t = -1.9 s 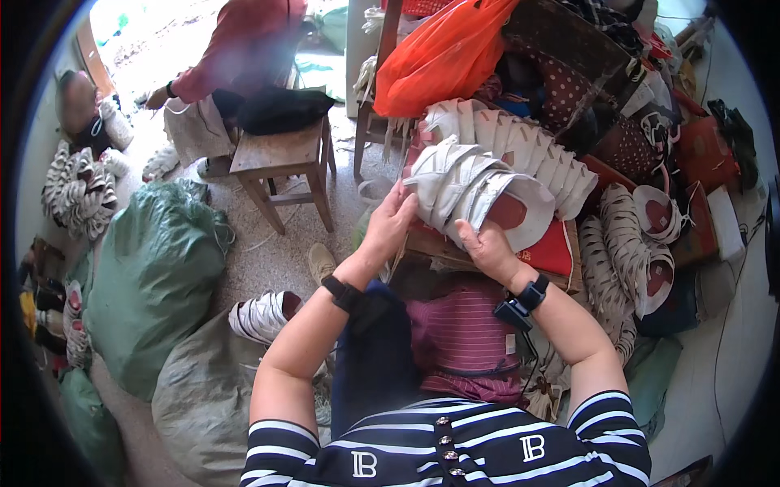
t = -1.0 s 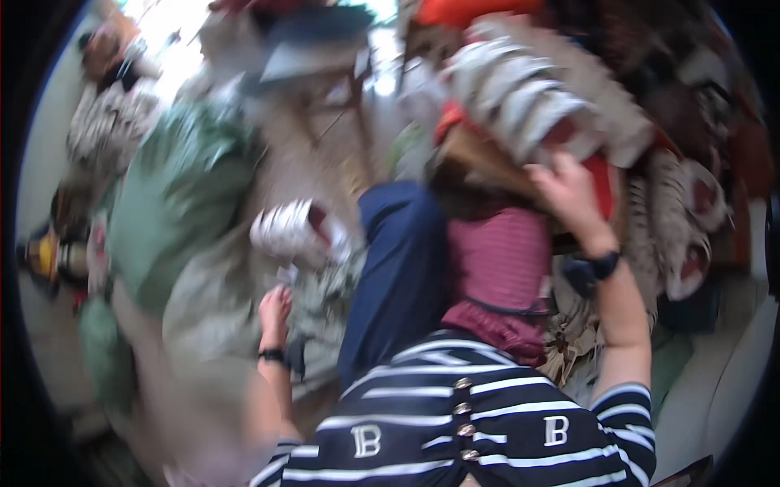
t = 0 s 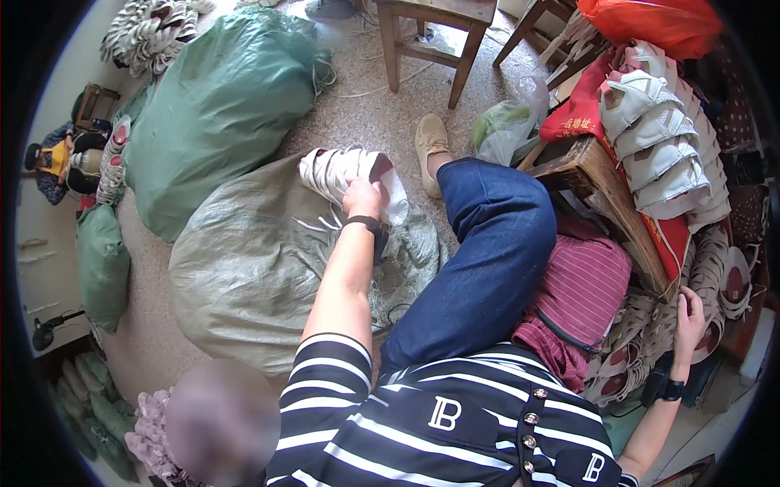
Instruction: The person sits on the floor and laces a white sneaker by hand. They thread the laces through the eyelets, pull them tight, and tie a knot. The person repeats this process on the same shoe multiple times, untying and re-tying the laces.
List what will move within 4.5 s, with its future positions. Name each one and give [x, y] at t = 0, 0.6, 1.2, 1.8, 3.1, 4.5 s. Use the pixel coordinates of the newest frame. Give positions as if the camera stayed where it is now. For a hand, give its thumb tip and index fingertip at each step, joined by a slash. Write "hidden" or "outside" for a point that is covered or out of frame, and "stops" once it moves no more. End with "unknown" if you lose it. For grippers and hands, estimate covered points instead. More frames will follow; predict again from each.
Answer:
stack of unlaced white shoe uppers: [349, 178] [358, 194] [590, 206] [498, 256] stops
white and pink sneaker upper: hidden hidden [625, 275] [649, 322] [610, 311] [608, 296]
left hand: [374, 184]/[350, 183] [338, 195]/[330, 169] [611, 222]/[623, 172] [569, 216]/[571, 211] [617, 268]/[616, 228] [624, 306]/[632, 301]
right hand: [684, 297]/[685, 289] [613, 244]/[610, 234] [632, 230]/[615, 211] [645, 296]/[624, 274] [645, 272]/[647, 262] [570, 390]/[567, 390]

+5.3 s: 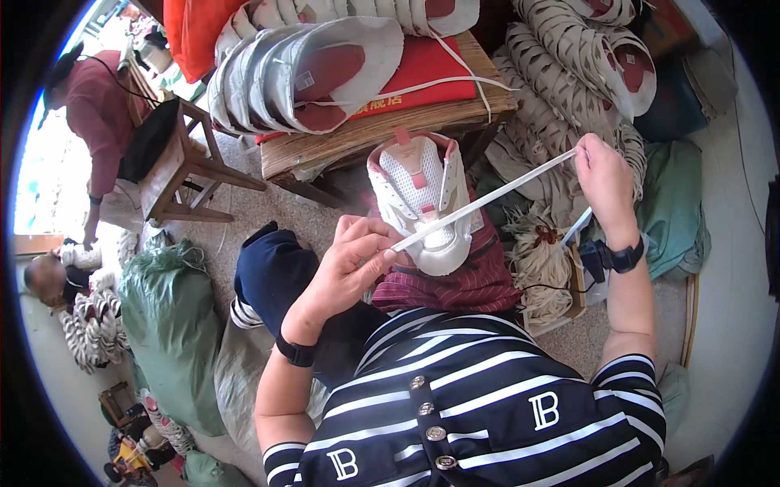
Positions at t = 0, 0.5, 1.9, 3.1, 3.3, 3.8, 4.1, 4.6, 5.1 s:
white shoelace: [484, 200] [433, 233] [429, 213] [422, 224] [433, 216] [426, 212] [425, 217] [419, 215] [408, 217]
left hand: [393, 250]/[399, 250] [434, 243]/[433, 246] [421, 231]/[423, 210] [426, 225]/[418, 211] [418, 225]/[409, 205] [414, 216]/[417, 200] [412, 221]/[408, 205] [364, 230]/[367, 218] [148, 324]/[147, 319]
right hand: [580, 150]/[586, 152] [449, 236]/[443, 229] [438, 208]/[444, 204] [426, 222]/[429, 209] [437, 221]/[434, 206] [433, 220]/[429, 208] [436, 219]/[432, 209] [442, 220]/[439, 203] [505, 228]/[505, 235]

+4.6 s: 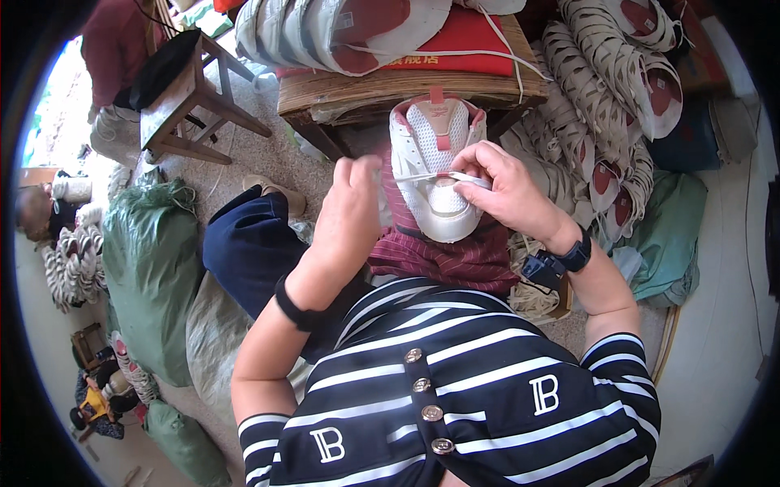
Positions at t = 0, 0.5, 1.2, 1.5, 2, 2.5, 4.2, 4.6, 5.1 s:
white shoelace: [436, 177] [419, 181] [431, 176] [434, 177] [443, 173] stops
left hand: [375, 182]/[380, 170] [127, 261]/[127, 255] [131, 247]/[128, 242] [110, 255]/[107, 246] [177, 161]/[177, 138] [294, 158]/[296, 138] [411, 178]/[422, 157] [424, 173]/[422, 165] [437, 150]/[427, 155]
right hand: [459, 185]/[458, 169] [517, 209]/[515, 217] [623, 197]/[618, 183] [653, 211]/[652, 201] [611, 196]/[605, 189] [596, 198]/[599, 193] [480, 172]/[469, 148] [470, 177]/[464, 155] [457, 164]/[465, 156]

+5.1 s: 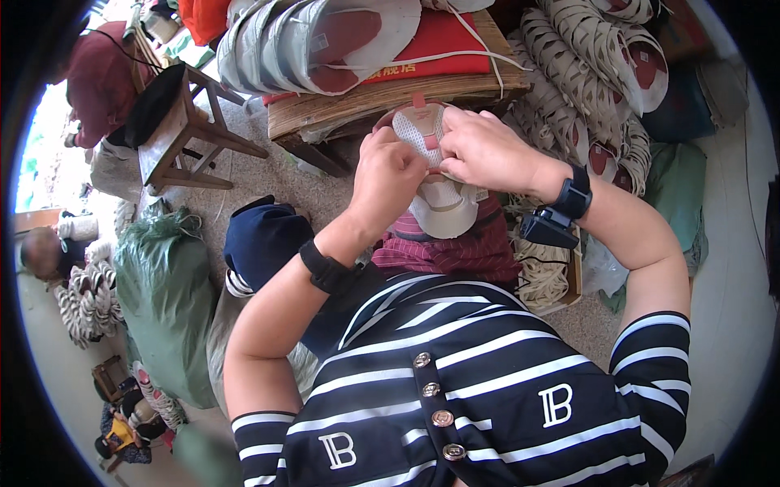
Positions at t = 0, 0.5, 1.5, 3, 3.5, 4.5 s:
white shoelace: [436, 175] [436, 169] [412, 171] [410, 162] [411, 139] [419, 158]
left hand: [424, 156]/[416, 162] [431, 160]/[436, 170] [382, 125]/[397, 118] [334, 109]/[359, 123] [327, 46]/[355, 58] [190, 115]/[208, 92]
right hand: [446, 167]/[453, 158] [446, 148]/[450, 156] [433, 137]/[431, 135] [465, 189]/[462, 191] [461, 225]/[452, 207] [536, 56]/[511, 48]

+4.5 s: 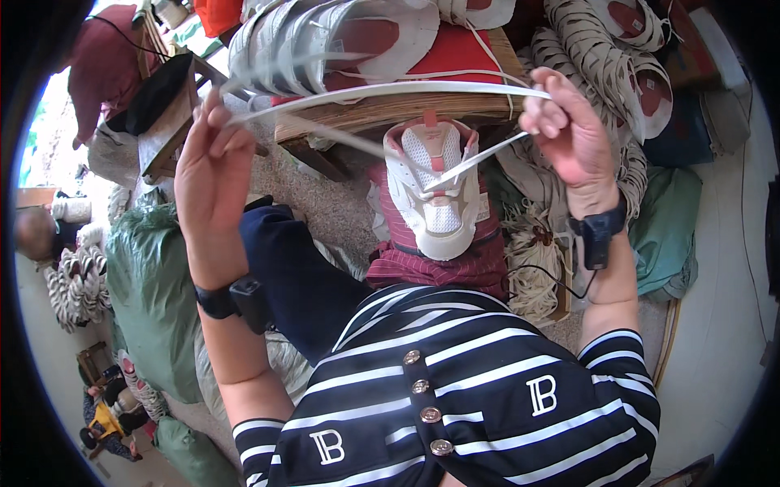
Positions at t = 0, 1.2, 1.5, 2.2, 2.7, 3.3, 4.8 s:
left hand: [197, 114]/[217, 91] [311, 152]/[325, 150] [398, 178]/[410, 190] [405, 186]/[411, 206] [403, 182]/[405, 159] [416, 179]/[409, 175] [297, 102]/[310, 87]
right hand: [551, 85]/[527, 75] [496, 157]/[491, 150] [465, 182]/[464, 175] [458, 186]/[451, 164] [470, 177]/[458, 165] [459, 178]/[466, 169] [450, 117]/[437, 128]

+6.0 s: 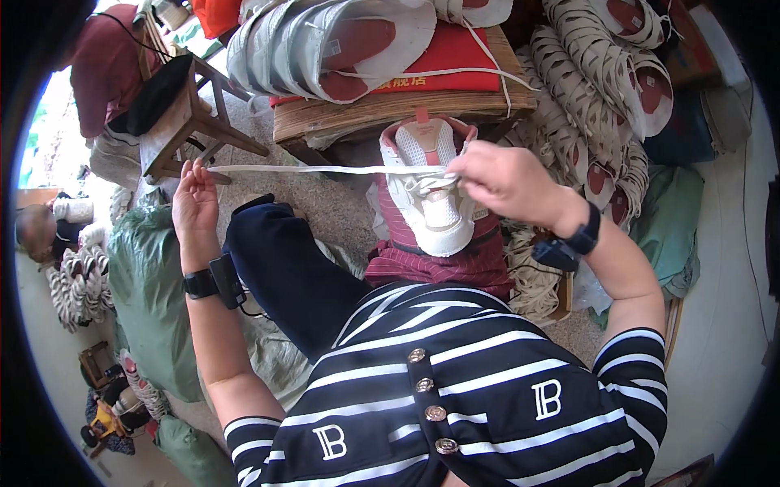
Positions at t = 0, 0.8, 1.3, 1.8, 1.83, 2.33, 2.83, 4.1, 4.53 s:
white shoelace: [420, 174] [428, 177] [435, 176] [432, 180] [433, 180] [432, 184] [444, 183] [438, 183] [437, 181]
left hand: [190, 174]/[188, 162] [168, 190]/[175, 177] [168, 175]/[167, 175] [383, 171]/[385, 169] [387, 172]/[388, 171] [398, 183]/[395, 186] [401, 179]/[401, 170] [420, 159]/[420, 165] [421, 165]/[426, 165]
right hand: [474, 179]/[464, 169] [588, 90]/[579, 87] [659, 118]/[655, 108] [471, 170]/[470, 175] [471, 171]/[470, 176] [466, 172]/[472, 170] [478, 169]/[466, 152] [451, 161]/[456, 160] [460, 161]/[460, 153]

